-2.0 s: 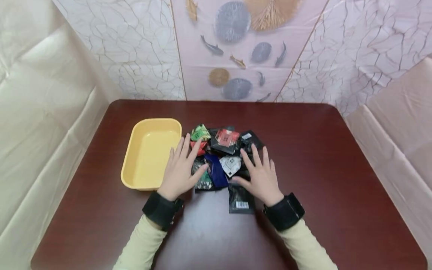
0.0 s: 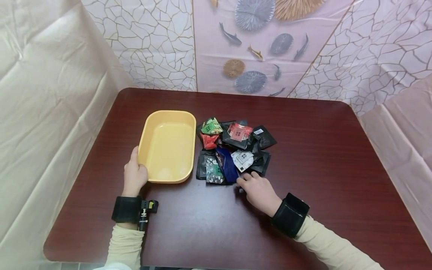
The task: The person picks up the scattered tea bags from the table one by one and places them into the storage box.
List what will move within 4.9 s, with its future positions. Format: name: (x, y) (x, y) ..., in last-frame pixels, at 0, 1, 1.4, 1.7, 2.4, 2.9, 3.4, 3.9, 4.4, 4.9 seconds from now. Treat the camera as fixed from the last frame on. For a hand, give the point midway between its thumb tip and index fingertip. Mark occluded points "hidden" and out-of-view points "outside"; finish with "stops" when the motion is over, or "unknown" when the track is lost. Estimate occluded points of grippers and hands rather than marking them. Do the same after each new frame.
black tea bag with barcode: (241, 189) (186, 162) (169, 162) (158, 162) (161, 164) stops
black tea bag with pink-red label: (238, 134) (238, 134) (238, 134) (238, 134) (246, 129) (232, 136) (233, 137) (222, 133) (187, 139) (168, 148)
right hand: (247, 184) (195, 160) (174, 157) (167, 157) (225, 133) (233, 135) (237, 136) (226, 130) (193, 138) (172, 147)

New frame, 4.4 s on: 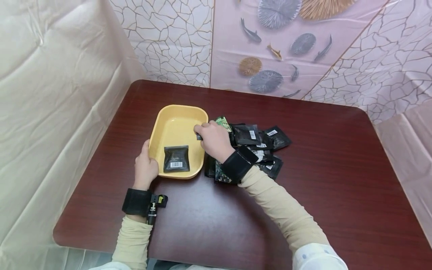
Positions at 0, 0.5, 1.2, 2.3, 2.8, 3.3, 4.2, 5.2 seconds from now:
black tea bag with pink-red label: (200, 136) (182, 144) (181, 156) stops
black tea bag with barcode: (246, 135) (246, 135) (246, 135) (240, 136) (240, 137) (240, 133) (211, 131) (176, 145)
right hand: (206, 136) (185, 143) (173, 147) (237, 136) (246, 136) (250, 130) (220, 127) (191, 137)

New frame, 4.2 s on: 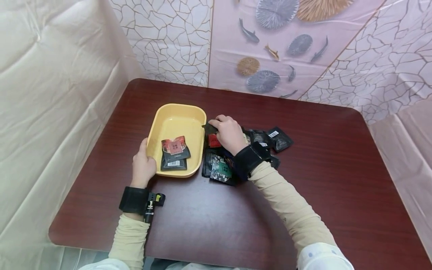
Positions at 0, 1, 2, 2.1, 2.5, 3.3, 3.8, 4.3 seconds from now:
black tea bag with barcode: (210, 129) (176, 143) stops
dark blue tea bag: hidden hidden (228, 154) (230, 154) (234, 156) (217, 141) (185, 136) (181, 153)
right hand: (218, 126) (189, 136) (229, 167) (233, 167) (237, 163) (219, 147) (187, 145) (174, 145)

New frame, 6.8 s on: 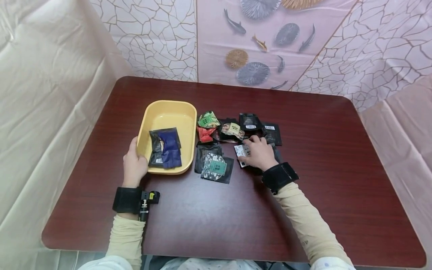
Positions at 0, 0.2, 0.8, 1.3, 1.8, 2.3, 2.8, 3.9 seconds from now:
tea bag with white label: (243, 154) (243, 156) (232, 146) (176, 141) (154, 152) stops
tea bag with yellow label: (232, 130) (232, 130) (232, 130) (232, 130) (232, 130) (228, 129) (225, 128) (221, 128)
right hand: (247, 148) (247, 150) (235, 140) (182, 136) (176, 133) (221, 116) (231, 122) (226, 130)

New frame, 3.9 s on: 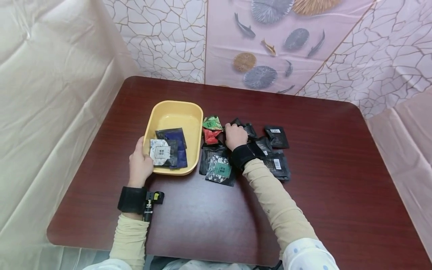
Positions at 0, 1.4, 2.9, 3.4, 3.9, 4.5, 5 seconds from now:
tea bag with yellow label: (227, 130) (180, 157) stops
black tea bag with barcode: (248, 130) (248, 130) (230, 137) (231, 138) (228, 136) (177, 130) (183, 132)
right hand: (232, 133) (162, 146) (230, 131) (237, 128) (231, 121) (178, 133) (194, 130)

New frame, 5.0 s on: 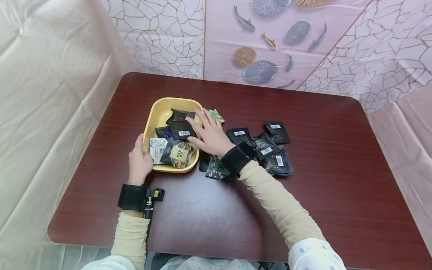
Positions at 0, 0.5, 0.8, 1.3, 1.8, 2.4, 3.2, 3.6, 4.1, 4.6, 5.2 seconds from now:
tea bag with bright red label: (210, 134) (208, 135) (209, 133) (211, 121) (181, 133) (192, 132) stops
tea bag with teal floral label: (217, 169) (217, 169) (217, 169) (217, 169) (217, 169) (217, 169) (221, 165) (220, 153) (197, 144) (168, 139) (167, 150)
right hand: (193, 127) (211, 136) (214, 138) (216, 127) (180, 133) (204, 133) (219, 165) (227, 151) (207, 133) (168, 133) (193, 130)

